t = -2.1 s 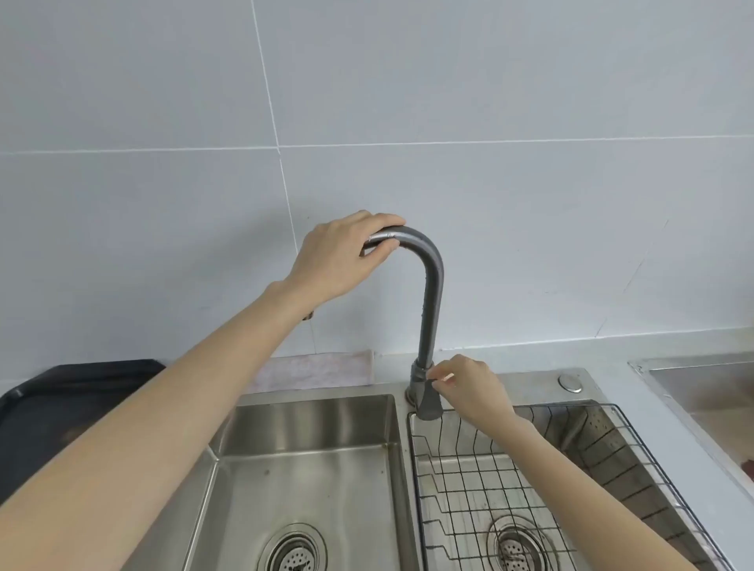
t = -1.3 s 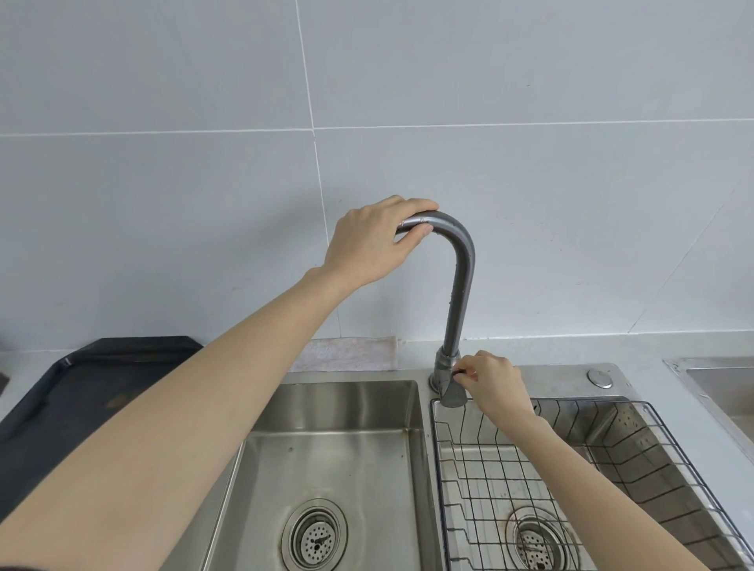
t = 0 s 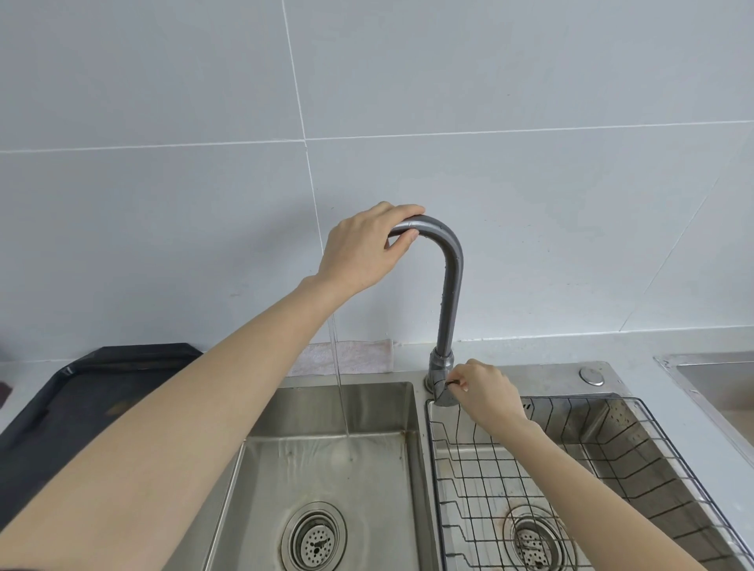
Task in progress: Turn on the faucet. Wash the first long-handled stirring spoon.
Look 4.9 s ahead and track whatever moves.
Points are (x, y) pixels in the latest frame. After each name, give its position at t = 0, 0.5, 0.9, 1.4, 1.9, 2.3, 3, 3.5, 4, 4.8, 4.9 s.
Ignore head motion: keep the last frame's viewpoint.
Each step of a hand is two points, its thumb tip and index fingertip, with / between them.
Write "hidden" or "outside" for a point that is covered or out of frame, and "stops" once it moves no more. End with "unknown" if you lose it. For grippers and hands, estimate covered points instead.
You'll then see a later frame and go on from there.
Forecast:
long twisted metal stirring spoon with fork end: hidden hidden (116, 472) (116, 472) (116, 472) (116, 472) (116, 472) (119, 469) (109, 467) (203, 463) (224, 465)
left hand: (411, 225)/(421, 203) (390, 306)/(380, 222) (344, 375)/(316, 287) (261, 426)/(241, 338) (168, 447)/(165, 383) (125, 455)/(129, 419) (86, 485)/(91, 483) (98, 479)/(97, 482) (93, 469)/(101, 471) (182, 490)/(192, 495) (200, 495)/(209, 498)
right hand: (458, 378)/(447, 375) (443, 394)/(457, 331) (410, 435)/(423, 354) (331, 467)/(357, 384) (225, 472)/(254, 406) (177, 474)/(193, 442) (115, 480)/(116, 480) (116, 472)/(108, 489) (107, 462)/(108, 467) (206, 448)/(205, 441) (228, 444)/(224, 440)

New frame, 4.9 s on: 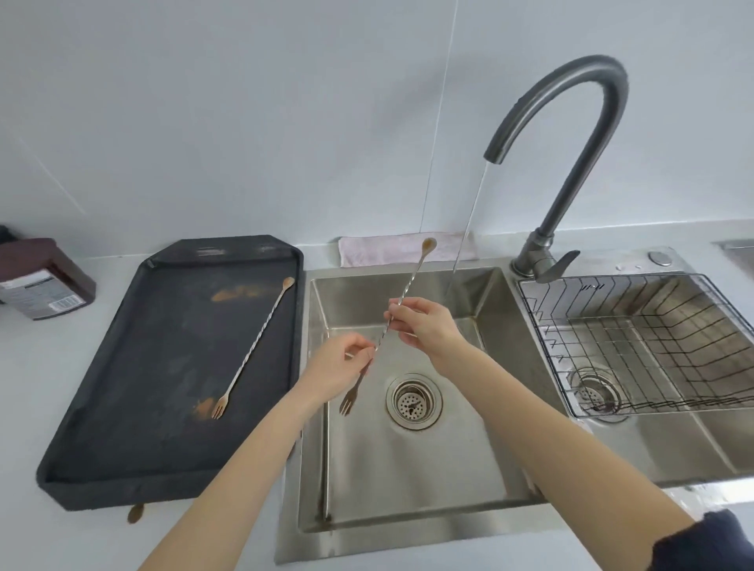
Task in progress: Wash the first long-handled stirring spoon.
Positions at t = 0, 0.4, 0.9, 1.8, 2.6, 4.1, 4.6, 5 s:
long twisted metal stirring spoon with fork end: (389, 323) (435, 316) (447, 297) (451, 293) (467, 293) (483, 276) (480, 268) (484, 264)
left hand: (372, 347)/(378, 351) (417, 345)/(427, 345) (432, 330)/(443, 330) (449, 318)/(459, 320) (475, 286)/(493, 284) (486, 210)/(488, 211) (477, 202)/(490, 197) (484, 200)/(493, 200)
right hand: (389, 306)/(386, 301) (444, 285)/(442, 279) (458, 245)/(460, 240) (464, 220)/(466, 217) (479, 263)/(459, 261) (480, 314)/(476, 316) (476, 303)/(472, 305) (475, 302)/(475, 307)

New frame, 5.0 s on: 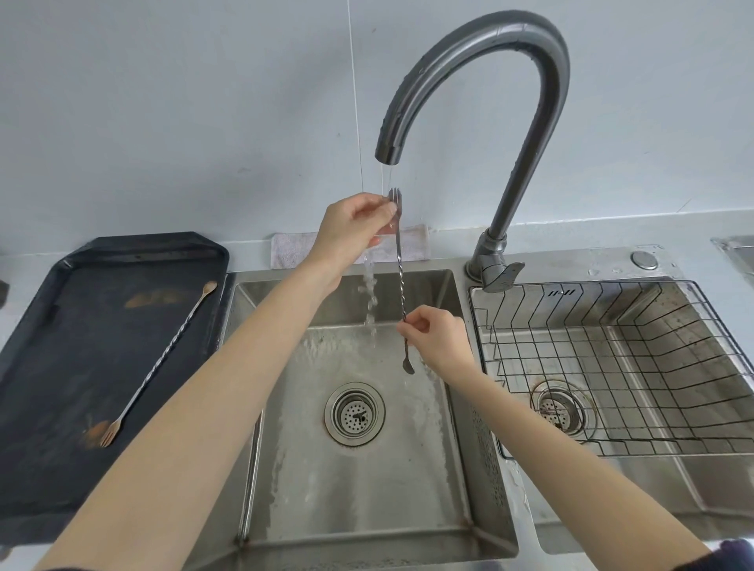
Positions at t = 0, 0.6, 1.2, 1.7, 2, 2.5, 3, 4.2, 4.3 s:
long twisted metal stirring spoon with fork end: (402, 280) (390, 263) (380, 241) (374, 233) (339, 218) (314, 246) (347, 344) (352, 396) (350, 398)
left hand: (392, 206)/(401, 206) (387, 191)/(400, 190) (384, 196)/(395, 199) (348, 182)/(362, 181) (287, 157)/(300, 154) (241, 217)/(247, 216) (292, 333)/(291, 332) (298, 391)/(305, 397) (301, 392)/(297, 387)
right hand: (398, 321)/(402, 324) (390, 303)/(391, 305) (374, 238)/(369, 254) (390, 276)/(384, 280) (378, 261)/(375, 265) (389, 271)/(387, 272) (414, 347)/(406, 347) (410, 392)/(406, 384) (406, 393)/(402, 379)

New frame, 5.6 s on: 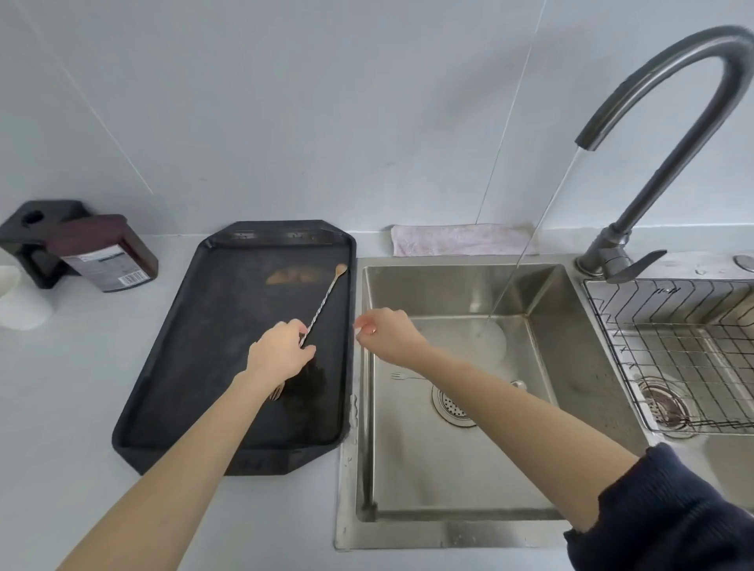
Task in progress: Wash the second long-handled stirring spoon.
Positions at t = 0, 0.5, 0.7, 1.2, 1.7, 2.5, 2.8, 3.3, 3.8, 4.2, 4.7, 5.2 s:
long twisted metal stirring spoon with fork end: (307, 332) (309, 335) (315, 334) (339, 323) (435, 322) (501, 308) (499, 303) (511, 303) (513, 304) (520, 282) (516, 259) (535, 280)
left hand: (311, 341)/(300, 327) (298, 345)/(291, 349) (300, 346)/(297, 350) (330, 337)/(330, 343) (434, 349)/(434, 352) (505, 338)/(513, 340) (497, 334)/(510, 341) (519, 322)/(533, 338) (531, 308)/(549, 320) (549, 267)/(562, 275) (529, 234)/(529, 231) (555, 211)/(571, 213)
right hand: (365, 330)/(354, 325) (315, 345)/(317, 340) (309, 343)/(315, 332) (335, 320)/(339, 311) (455, 299)/(446, 290) (523, 247)/(531, 240) (521, 231)/(530, 230) (536, 219)/(533, 224) (528, 262)/(538, 236) (541, 276)/(516, 279) (539, 295)/(532, 311) (539, 314)/(525, 327)

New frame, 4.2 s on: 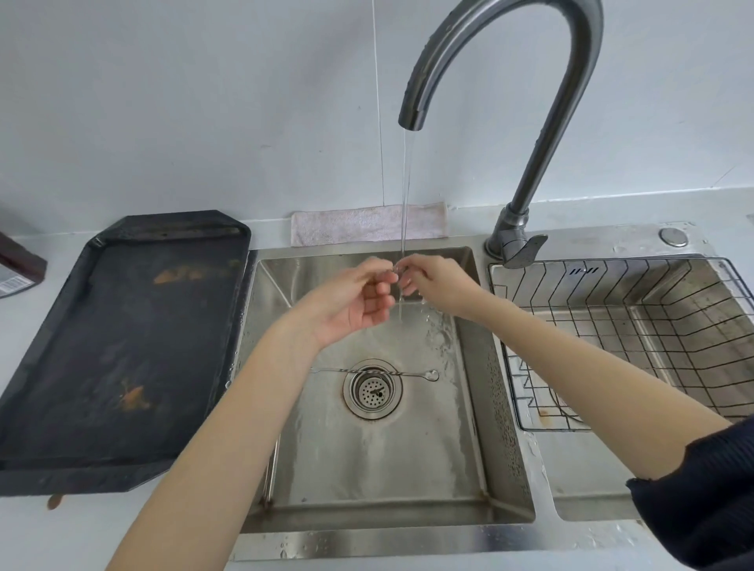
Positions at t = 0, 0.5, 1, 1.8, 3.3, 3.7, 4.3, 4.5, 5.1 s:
long twisted metal stirring spoon with fork end: (395, 277) (397, 250) (418, 271) (418, 254) (389, 206) (339, 177) (358, 299) (356, 339) (366, 392)
left hand: (396, 265)/(397, 277) (384, 226)/(392, 221) (408, 199)/(428, 200) (418, 187)/(424, 179) (371, 153)/(391, 148) (281, 131)/(291, 126) (295, 288)/(301, 288) (305, 333)/(305, 335) (315, 388)/(312, 386)
right hand: (414, 270)/(394, 272) (416, 290)/(407, 308) (418, 309)/(408, 323) (422, 292)/(415, 296) (396, 235)/(393, 240) (393, 212)/(391, 219) (413, 303)/(412, 305) (419, 343)/(413, 344) (435, 384)/(425, 387)

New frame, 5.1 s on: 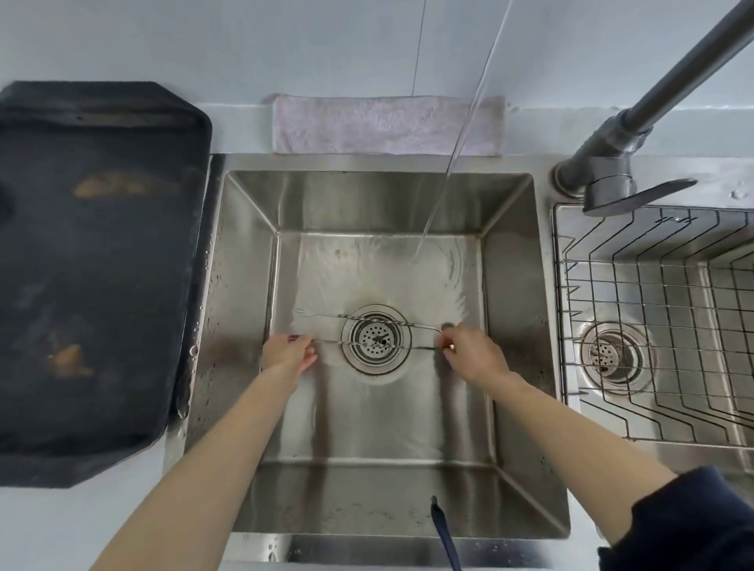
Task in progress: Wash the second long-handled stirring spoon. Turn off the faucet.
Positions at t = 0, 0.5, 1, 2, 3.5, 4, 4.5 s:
dark gray faucet lever: (639, 198) (639, 198) (639, 198) (642, 204) (644, 190) (651, 190) (675, 194)
left hand: (309, 338)/(305, 339) (306, 343)/(301, 345) (326, 323)/(312, 302) outside unknown
right hand: (452, 345)/(439, 343) (450, 349)/(439, 346) (448, 341)/(434, 323) (662, 206)/(643, 181) (692, 156)/(664, 143) (699, 155)/(670, 130) (656, 191)/(645, 133)

